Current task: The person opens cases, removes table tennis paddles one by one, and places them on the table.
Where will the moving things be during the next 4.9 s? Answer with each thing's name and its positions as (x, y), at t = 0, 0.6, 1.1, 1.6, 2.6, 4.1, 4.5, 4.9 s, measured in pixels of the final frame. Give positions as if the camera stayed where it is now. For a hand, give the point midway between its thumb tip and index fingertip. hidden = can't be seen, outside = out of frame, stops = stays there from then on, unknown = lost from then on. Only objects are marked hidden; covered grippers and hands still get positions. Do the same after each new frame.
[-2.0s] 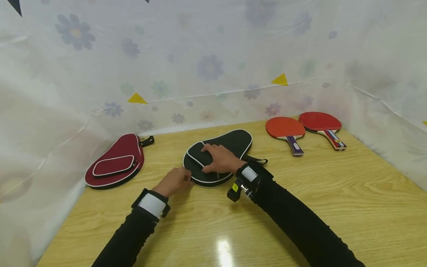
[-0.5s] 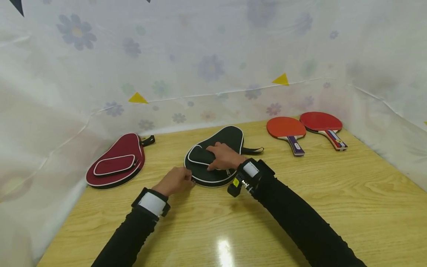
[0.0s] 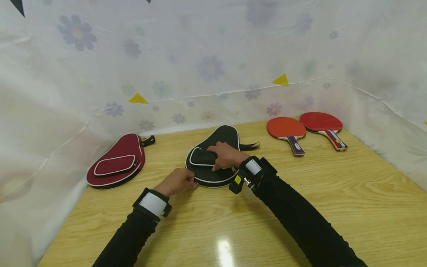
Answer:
right hand: (211, 159) (212, 159) (210, 160) (205, 158) (206, 156) (203, 164) stops

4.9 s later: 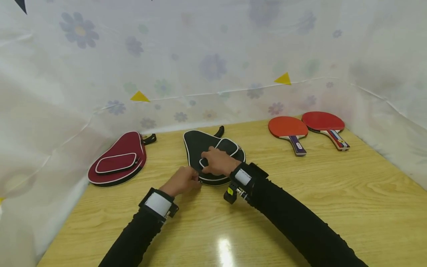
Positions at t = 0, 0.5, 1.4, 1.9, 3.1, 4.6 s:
left hand: (199, 185) (199, 185) (190, 180) stops
right hand: (204, 164) (207, 166) (212, 156) (215, 154) (223, 151) (231, 149)

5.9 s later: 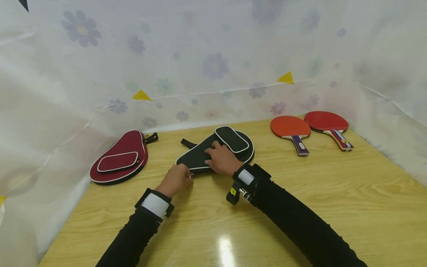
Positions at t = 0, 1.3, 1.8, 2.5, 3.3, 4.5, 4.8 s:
right hand: (208, 155) (206, 163) (204, 166) (197, 170) (201, 171) (208, 165) (207, 166)

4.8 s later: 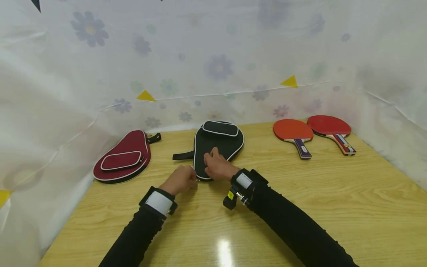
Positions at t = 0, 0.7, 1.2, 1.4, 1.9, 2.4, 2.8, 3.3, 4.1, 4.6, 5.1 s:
left hand: (197, 185) (196, 184) (198, 185) (199, 185) (199, 185) (199, 185) (199, 185) (200, 182) (198, 178) (209, 163) (228, 158)
right hand: (210, 167) (211, 168) (213, 168) (214, 166) (214, 155) (212, 156) (212, 158) (214, 159) (214, 159) (235, 143) (239, 154)

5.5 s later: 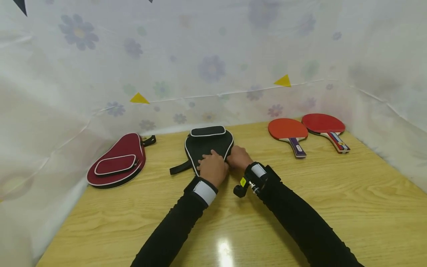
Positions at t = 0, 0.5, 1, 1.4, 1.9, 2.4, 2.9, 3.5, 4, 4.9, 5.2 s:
black paddle case with white piping: (209, 151) (209, 150) (207, 147) (204, 149) (197, 152) (198, 159) stops
left hand: (220, 156) (219, 162) (212, 156) (194, 140) (169, 138) (166, 160) (170, 168) (175, 168) unknown
right hand: (233, 160) (233, 160) (233, 161) (233, 161) (236, 160) (244, 159) (244, 160) (245, 159) (246, 159) (241, 152) (229, 157)

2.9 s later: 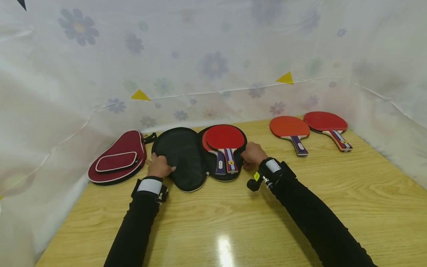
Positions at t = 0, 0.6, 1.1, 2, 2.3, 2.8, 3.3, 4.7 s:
red paddle with striped handle: (225, 142) (225, 142) (225, 142) (225, 142) (222, 144) (222, 143) (232, 138) (338, 164)
right hand: (245, 158) (246, 157) (247, 157) (243, 150) (230, 155) (232, 158) (246, 152) (356, 185)

